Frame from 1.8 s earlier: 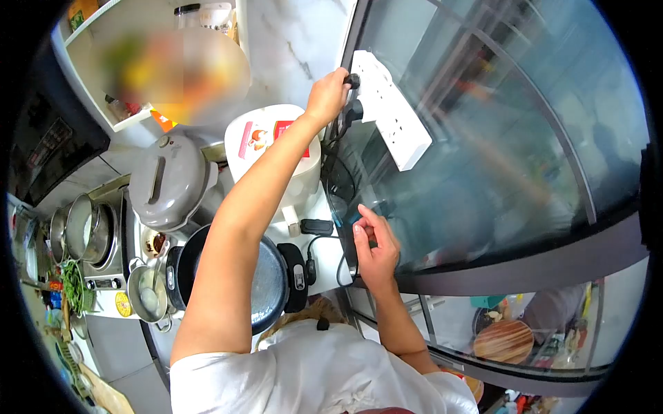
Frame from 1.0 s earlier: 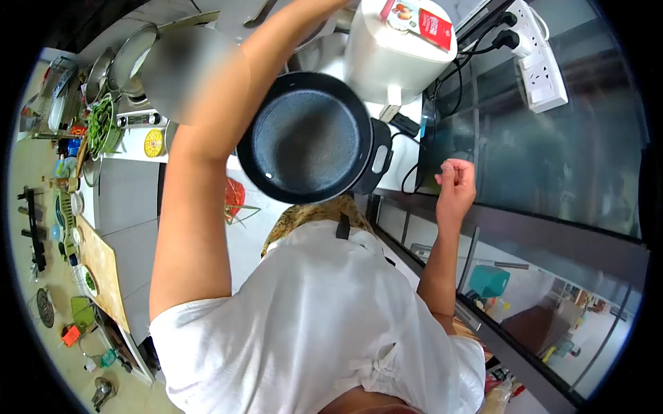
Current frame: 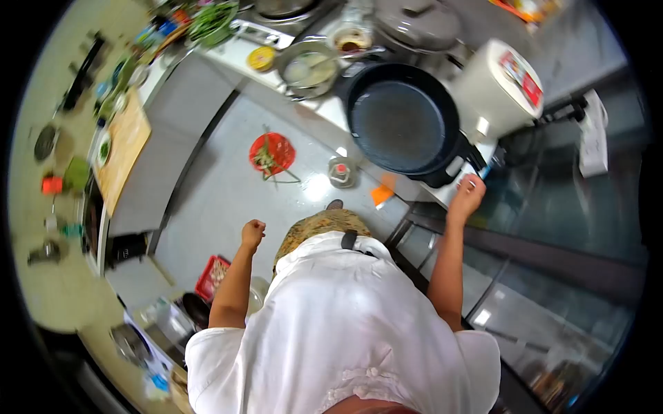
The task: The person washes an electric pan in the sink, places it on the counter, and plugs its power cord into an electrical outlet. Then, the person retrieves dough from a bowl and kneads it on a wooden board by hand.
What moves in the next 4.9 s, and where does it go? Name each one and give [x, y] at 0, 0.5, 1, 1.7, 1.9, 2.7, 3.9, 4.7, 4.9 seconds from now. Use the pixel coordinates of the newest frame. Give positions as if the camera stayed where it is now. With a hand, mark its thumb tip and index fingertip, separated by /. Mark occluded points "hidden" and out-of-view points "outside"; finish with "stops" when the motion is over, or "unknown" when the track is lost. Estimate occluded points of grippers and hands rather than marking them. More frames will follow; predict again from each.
left hand: [262, 224]/[264, 226] [248, 278]/[245, 278] [214, 292]/[211, 290] [154, 265]/[156, 264] [130, 245]/[133, 244] [106, 165]/[109, 162] [100, 169]/[101, 168] [122, 235]/[125, 231] [133, 244]/[137, 239]
right hand: [464, 177]/[466, 177] [362, 150]/[361, 143] [211, 186]/[209, 188] [149, 164]/[150, 154] [144, 149]/[149, 139] [147, 137]/[154, 124] [146, 136]/[153, 124] [145, 121]/[143, 114] [136, 128]/[134, 122]

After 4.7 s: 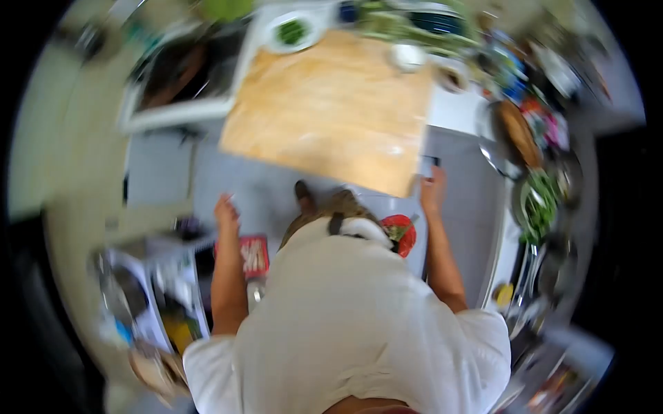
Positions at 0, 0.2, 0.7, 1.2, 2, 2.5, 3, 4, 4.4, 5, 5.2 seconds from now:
lump of white dough: hidden hidden hidden [125, 298] [125, 298] [125, 298] [134, 295] [108, 313] [101, 315] [93, 304] [89, 265]
left hand: [220, 195]/[229, 195] [229, 227]/[242, 229] [255, 287]/[256, 289] [198, 307]/[198, 307] [130, 321]/[130, 323] [129, 318]/[129, 320] [129, 324]/[124, 323] [123, 324]/[117, 331] [109, 322]/[112, 306] [90, 310]/[91, 297] [84, 269]/[87, 260]
right hand: [423, 178]/[431, 166] [410, 167]/[415, 152] [326, 172]/[326, 155] [259, 214]/[265, 210] [246, 216]/[240, 203] [129, 282]/[120, 276] [125, 295]/[125, 281] [102, 315]/[98, 305] [94, 317]/[91, 308] [90, 304]/[86, 296] [90, 265]/[86, 250]

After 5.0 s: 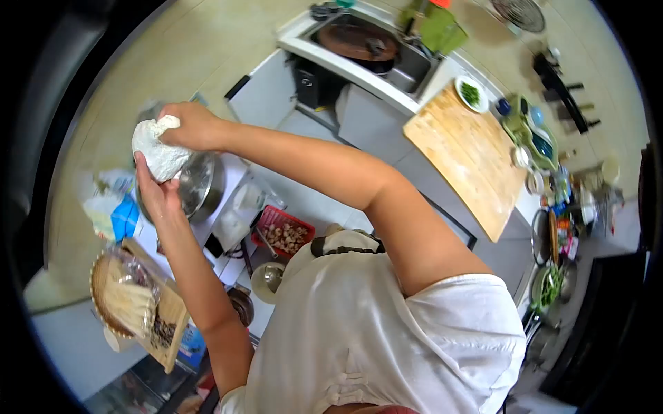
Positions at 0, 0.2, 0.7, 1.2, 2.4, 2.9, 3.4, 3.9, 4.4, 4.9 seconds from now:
lump of white dough: [161, 147] [272, 90] [497, 126] [494, 148] [492, 153] [491, 150] [494, 151] [496, 154] [488, 146] [492, 152]
left hand: [140, 151]/[151, 140] [246, 87]/[241, 87] [496, 117]/[488, 110] [494, 146]/[490, 139] [490, 155]/[494, 153] [493, 144]/[490, 137] [497, 155]/[499, 147] [494, 157]/[498, 153] [486, 148]/[483, 137] [493, 153]/[498, 149]
right hand: [166, 140]/[165, 125] [292, 90]/[294, 74] [506, 124]/[502, 120] [503, 149]/[506, 149] [501, 151]/[504, 148] [504, 143]/[497, 143] [499, 145]/[502, 146] [507, 145]/[504, 148] [499, 136]/[500, 139] [499, 152]/[502, 151]

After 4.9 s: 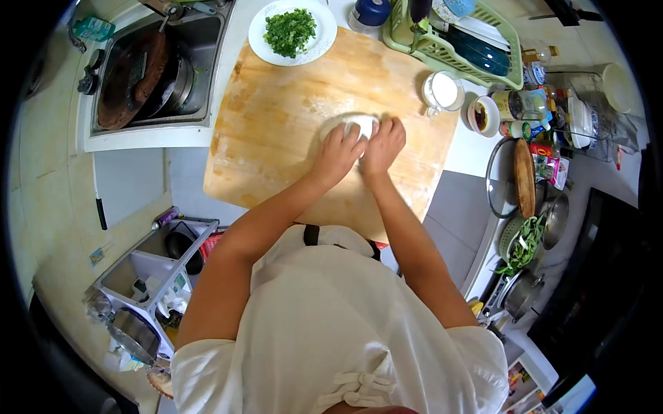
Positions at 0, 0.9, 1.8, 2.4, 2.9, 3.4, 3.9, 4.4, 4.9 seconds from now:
lump of white dough: [360, 128] [364, 130] [356, 119] [375, 124] [370, 126] [363, 120] [386, 146] [361, 167] [364, 165]
left hand: [353, 145]/[363, 133] [364, 163]/[367, 143] [352, 137]/[336, 120] [372, 154]/[375, 134] [357, 132]/[350, 104] [364, 130]/[354, 96] [364, 164]/[377, 153] [334, 182]/[337, 176] [361, 180]/[379, 163]
right hand: [375, 122]/[383, 116] [385, 111]/[391, 106] [379, 89]/[382, 86] [389, 109]/[396, 106] [387, 97]/[384, 101] [370, 91]/[372, 87] [442, 92]/[444, 82] [409, 133]/[407, 115] [366, 114]/[364, 91]

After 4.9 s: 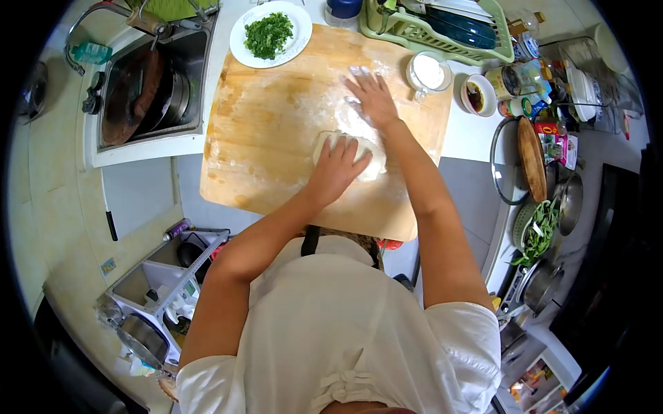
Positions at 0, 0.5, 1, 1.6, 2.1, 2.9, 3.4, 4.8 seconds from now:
lump of white dough: [349, 155] [262, 141] [255, 144] [271, 147] [349, 143] [336, 132] [333, 122] [321, 137]
left hand: [348, 170]/[364, 151] [260, 147]/[247, 132] [252, 148]/[241, 136] [265, 157]/[253, 137] [333, 148]/[336, 124] [326, 140]/[317, 115] [321, 113]/[315, 101] [329, 140]/[335, 148]
right hand: [351, 105]/[345, 82] [322, 170]/[312, 143] [314, 153]/[312, 126] [313, 173]/[306, 146] [377, 113]/[360, 108] [348, 99]/[342, 97] [345, 87]/[347, 83] [335, 159]/[346, 136]

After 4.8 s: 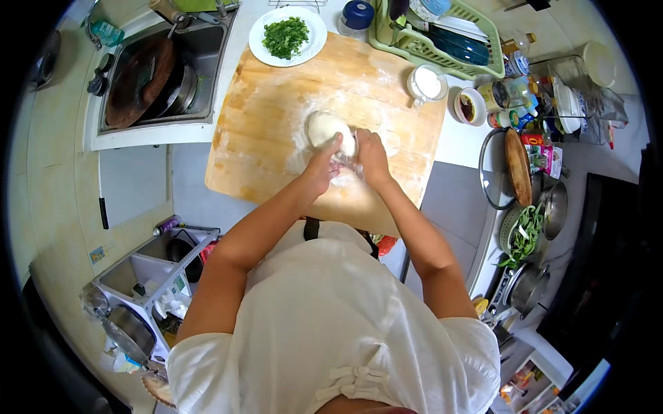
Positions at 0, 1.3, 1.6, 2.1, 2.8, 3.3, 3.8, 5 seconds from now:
lump of white dough: [330, 134] [346, 143] [307, 102] [300, 144] [237, 213] [169, 276] [259, 214] [133, 350]
portion of white dough: hidden hidden [377, 150] [371, 133] [370, 119] stops
left hand: [338, 136]/[340, 146] [347, 133]/[354, 123] [325, 100]/[307, 88] [278, 127]/[285, 124] [201, 218]/[213, 191] [148, 270]/[160, 256] [235, 208]/[250, 194] [126, 359]/[127, 355]
right hand: [342, 154]/[353, 133] [358, 158]/[342, 154] [374, 153]/[370, 128] [344, 136]/[350, 115] [235, 204]/[230, 199] [171, 295]/[151, 281] [258, 207]/[255, 195] [309, 90]/[298, 99]

